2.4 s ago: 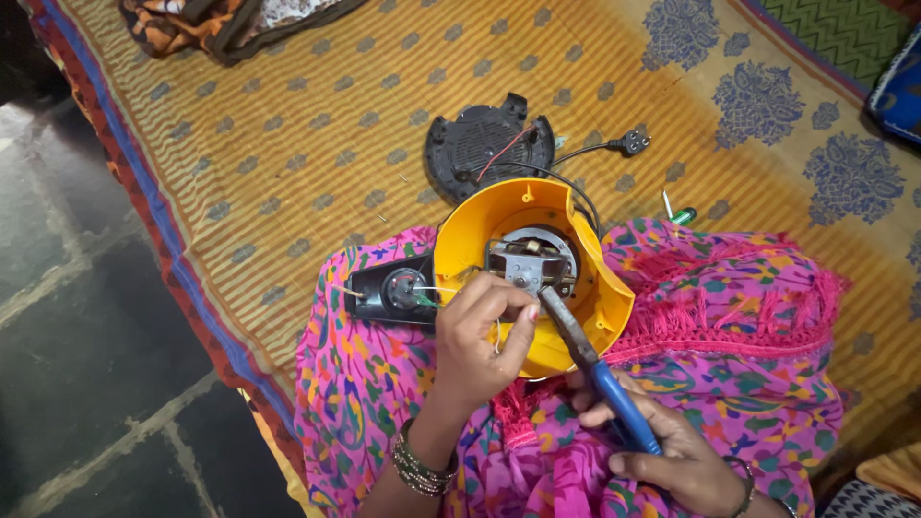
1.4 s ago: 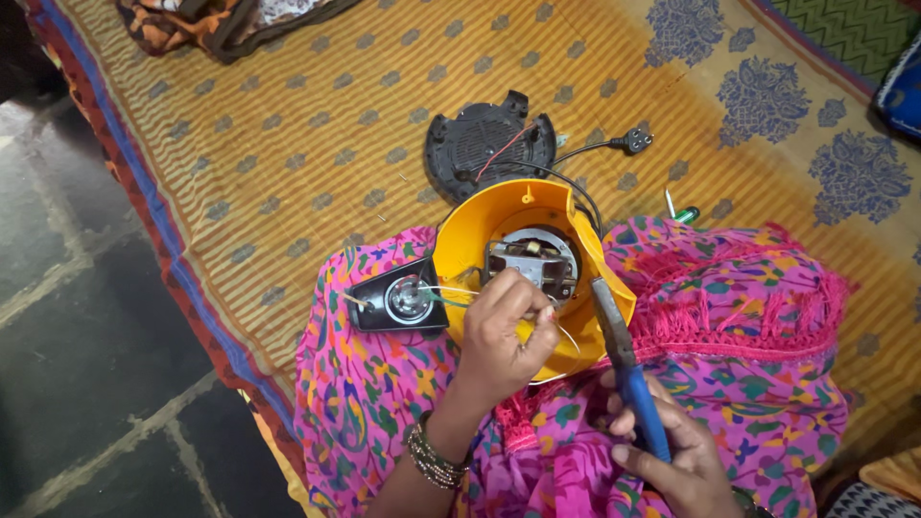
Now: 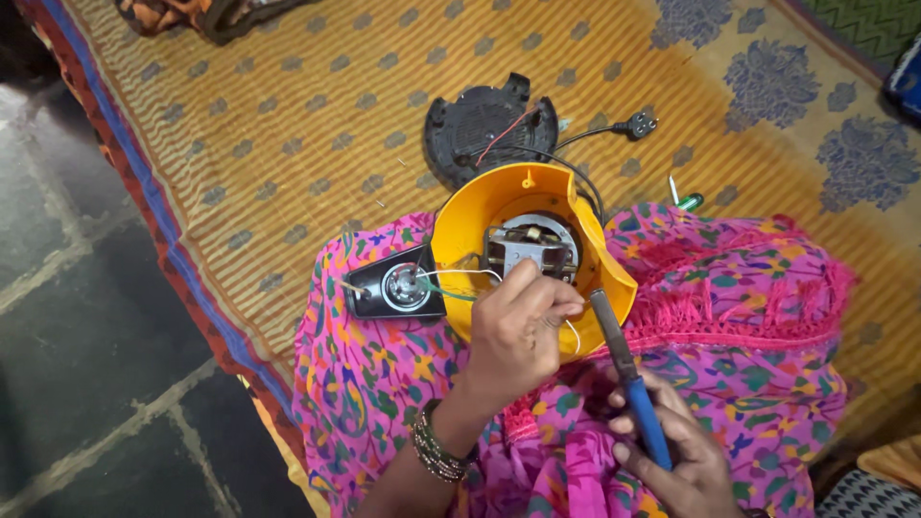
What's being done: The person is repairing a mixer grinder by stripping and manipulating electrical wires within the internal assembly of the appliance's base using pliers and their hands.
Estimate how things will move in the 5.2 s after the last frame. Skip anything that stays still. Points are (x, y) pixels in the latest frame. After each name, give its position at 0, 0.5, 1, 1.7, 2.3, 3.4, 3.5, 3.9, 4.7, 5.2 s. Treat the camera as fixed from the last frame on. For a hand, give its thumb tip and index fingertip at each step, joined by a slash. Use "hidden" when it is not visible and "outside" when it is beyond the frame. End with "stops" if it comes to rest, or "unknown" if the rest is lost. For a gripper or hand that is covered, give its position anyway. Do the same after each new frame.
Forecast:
blue-handled pliers: (632, 380) (646, 384) (672, 374) (728, 344) (650, 375) (662, 384) (693, 378) (731, 352) (638, 377) (634, 378)
left hand: (565, 302)/(568, 303) (557, 315)/(565, 315) (559, 317)/(566, 317) (554, 300)/(552, 297) (561, 311)/(559, 308) (588, 313)/(589, 309) (579, 315)/(581, 314) (570, 306)/(567, 296) (563, 314)/(560, 311) (560, 318)/(560, 314)
right hand: (616, 453)/(616, 426) (655, 453)/(643, 418) (683, 442)/(679, 399) (743, 457)/(713, 384) (661, 465)/(638, 412) (674, 476)/(673, 460) (691, 466)/(692, 432) (719, 445)/(704, 372) (640, 448)/(616, 413) (634, 430)/(620, 406)

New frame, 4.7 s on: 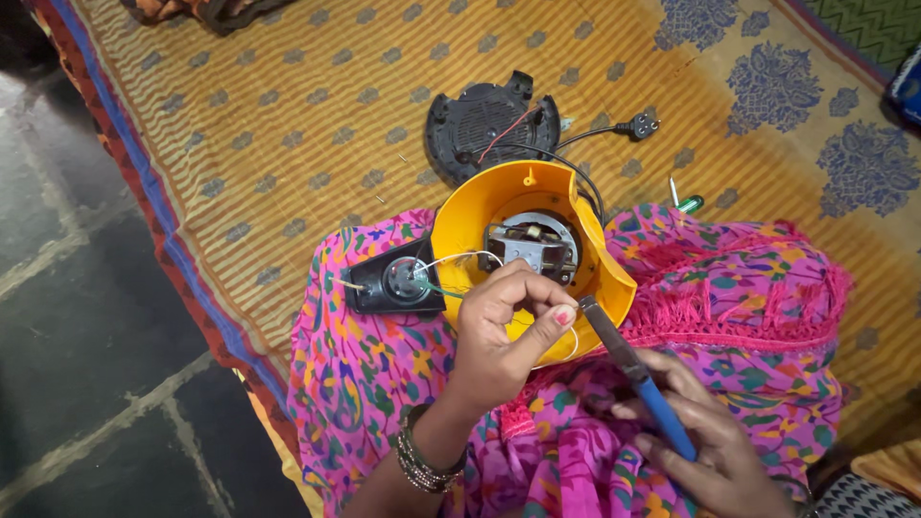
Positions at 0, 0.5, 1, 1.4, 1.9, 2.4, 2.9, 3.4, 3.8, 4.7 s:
blue-handled pliers: (639, 377) (636, 378) (635, 375) (634, 375) (633, 375) (631, 377) (634, 376) (658, 371) (659, 369) (780, 326)
left hand: (568, 313)/(565, 310) (565, 317)/(565, 312) (566, 316)/(565, 314) (563, 315)/(562, 313) (563, 314)/(562, 312) (564, 314)/(563, 312) (570, 312)/(569, 310) (566, 308)/(575, 300) (571, 301)/(574, 292) (563, 299)/(559, 291)
right hand: (639, 448)/(616, 413) (634, 430)/(621, 405) (631, 421)/(622, 400) (631, 422)/(623, 399) (628, 420)/(621, 396) (626, 425)/(613, 395) (629, 420)/(617, 393) (667, 461)/(659, 435) (656, 444)/(646, 423) (750, 417)/(744, 356)

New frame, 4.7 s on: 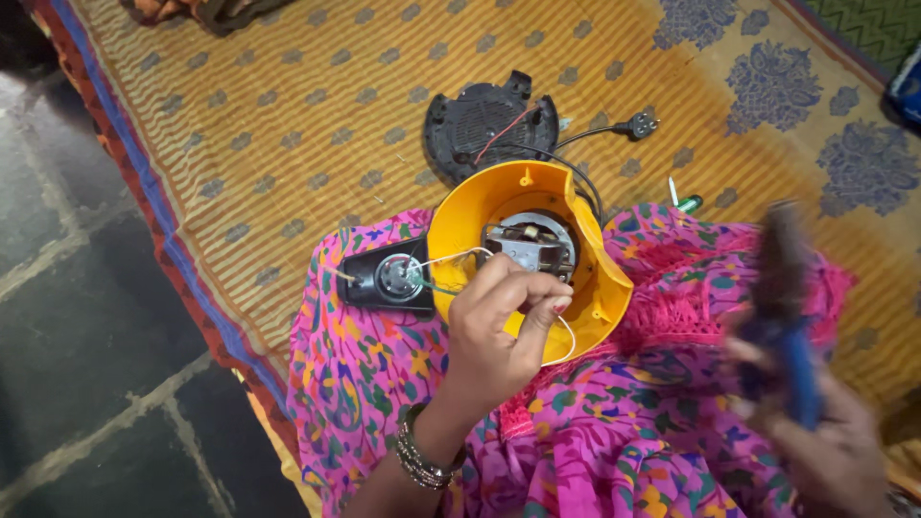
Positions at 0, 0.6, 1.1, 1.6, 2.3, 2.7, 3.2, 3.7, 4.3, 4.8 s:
blue-handled pliers: (780, 324) (645, 371) (645, 372) (667, 360) (637, 371) (634, 367) (662, 369) (676, 367) (689, 359) (760, 322)
left hand: (562, 297)/(557, 290) (568, 298)/(561, 287) (571, 308)/(560, 290) (549, 297)/(550, 296) (545, 290)/(543, 287) (555, 296)/(549, 291) (554, 301)/(556, 300) (557, 301)/(562, 301) (555, 302)/(561, 302) (534, 288)/(532, 283)
right hand: (750, 415)/(744, 354) (649, 455)/(622, 395) (640, 442)/(619, 400) (667, 429)/(650, 383) (645, 452)/(617, 394) (635, 438)/(612, 397) (674, 455)/(664, 422) (681, 447)/(671, 412) (705, 429)/(699, 400) (763, 422)/(755, 371)

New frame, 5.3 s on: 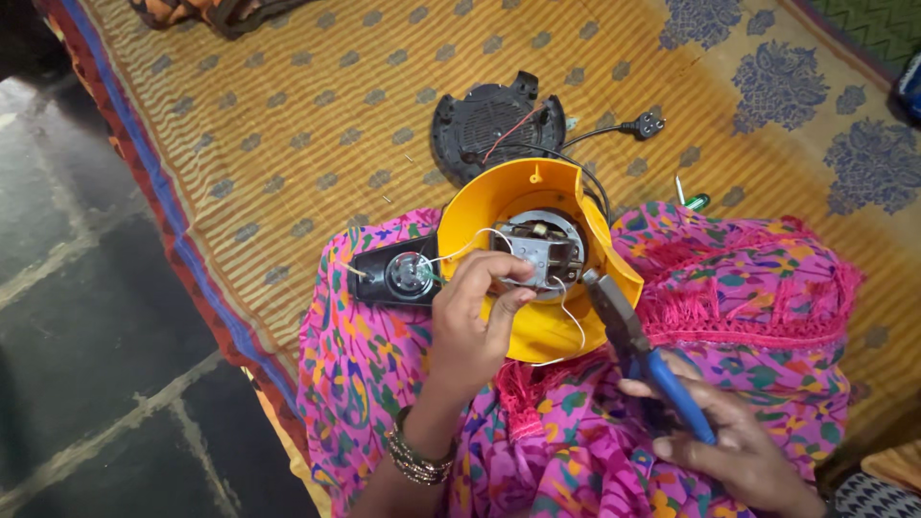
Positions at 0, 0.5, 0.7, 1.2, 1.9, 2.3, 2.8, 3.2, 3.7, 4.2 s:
blue-handled pliers: (645, 360) (623, 357) (613, 355) (605, 355) (650, 348) (693, 340) (710, 327) (835, 302) (625, 354) (619, 353)
left hand: (530, 289)/(521, 271) (506, 285)/(496, 278) (513, 288)/(509, 286) (528, 288)/(523, 287) (532, 290)/(539, 291) (539, 288)/(546, 288) (544, 286)/(550, 290) (524, 284)/(520, 283) (533, 287)/(529, 287) (542, 292)/(533, 290)
right hand: (659, 450)/(632, 389) (641, 451)/(614, 385) (634, 446)/(607, 393) (622, 440)/(595, 390) (665, 439)/(650, 402) (693, 430)/(679, 386) (701, 413)/(701, 369) (790, 380)/(796, 335) (640, 447)/(617, 382) (629, 436)/(606, 378)

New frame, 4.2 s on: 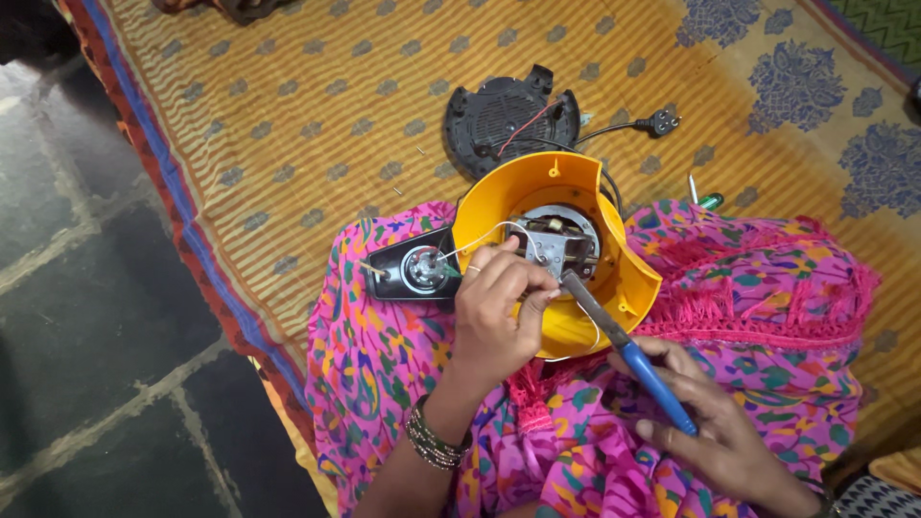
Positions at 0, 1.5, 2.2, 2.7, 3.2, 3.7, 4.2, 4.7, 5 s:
blue-handled pliers: (627, 350) (722, 329) (734, 328) (748, 326) (894, 358) (691, 349) (638, 354) (632, 353) (649, 350)
left hand: (553, 286)/(545, 285) (563, 281)/(570, 283) (565, 280)/(575, 278) (565, 278)/(573, 277) (543, 277)/(545, 277) (555, 278)/(549, 277) (555, 284)/(551, 284) (559, 287)/(556, 284) (550, 284)/(557, 290)
right hand: (636, 432)/(614, 374) (719, 411)/(715, 356) (730, 409)/(728, 356) (744, 403)/(746, 349) (846, 383)/(848, 369) (704, 436)/(684, 381) (652, 438)/(626, 391) (643, 430)/(627, 402) (660, 424)/(647, 398)

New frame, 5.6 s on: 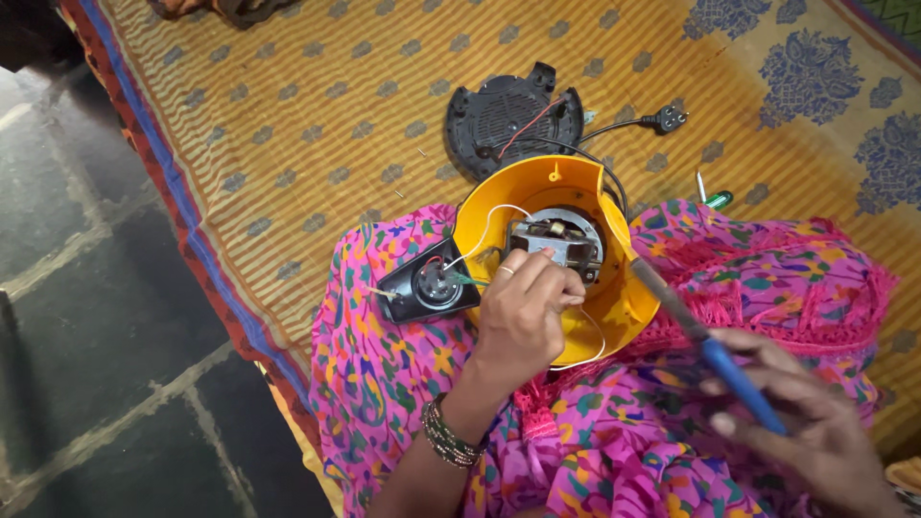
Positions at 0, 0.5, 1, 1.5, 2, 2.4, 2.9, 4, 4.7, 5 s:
blue-handled pliers: (708, 345) (742, 337) (748, 333) (753, 327) (758, 321) (710, 317) (673, 243) stops
thin white wire: (580, 307) (582, 307) (583, 307) (585, 307) (590, 308) (591, 309) (591, 309) (558, 314) (550, 300) (553, 302)
left hand: (555, 294)/(570, 292) (566, 288)/(576, 286) (564, 291)/(579, 285) (566, 284)/(576, 271) (560, 292)/(574, 278) (473, 264)/(474, 250) (476, 274)/(482, 262) (504, 246)/(504, 236) (532, 299)/(528, 287) (531, 282)/(542, 273)
right hand: (718, 429)/(707, 392) (744, 420)/(742, 372) (769, 433)/(761, 383) (843, 392)/(847, 362) (767, 395)/(791, 361) (735, 398)/(748, 355) (629, 304)/(614, 253) (551, 333)/(539, 329) (570, 324)/(559, 304) (575, 327)/(564, 313)

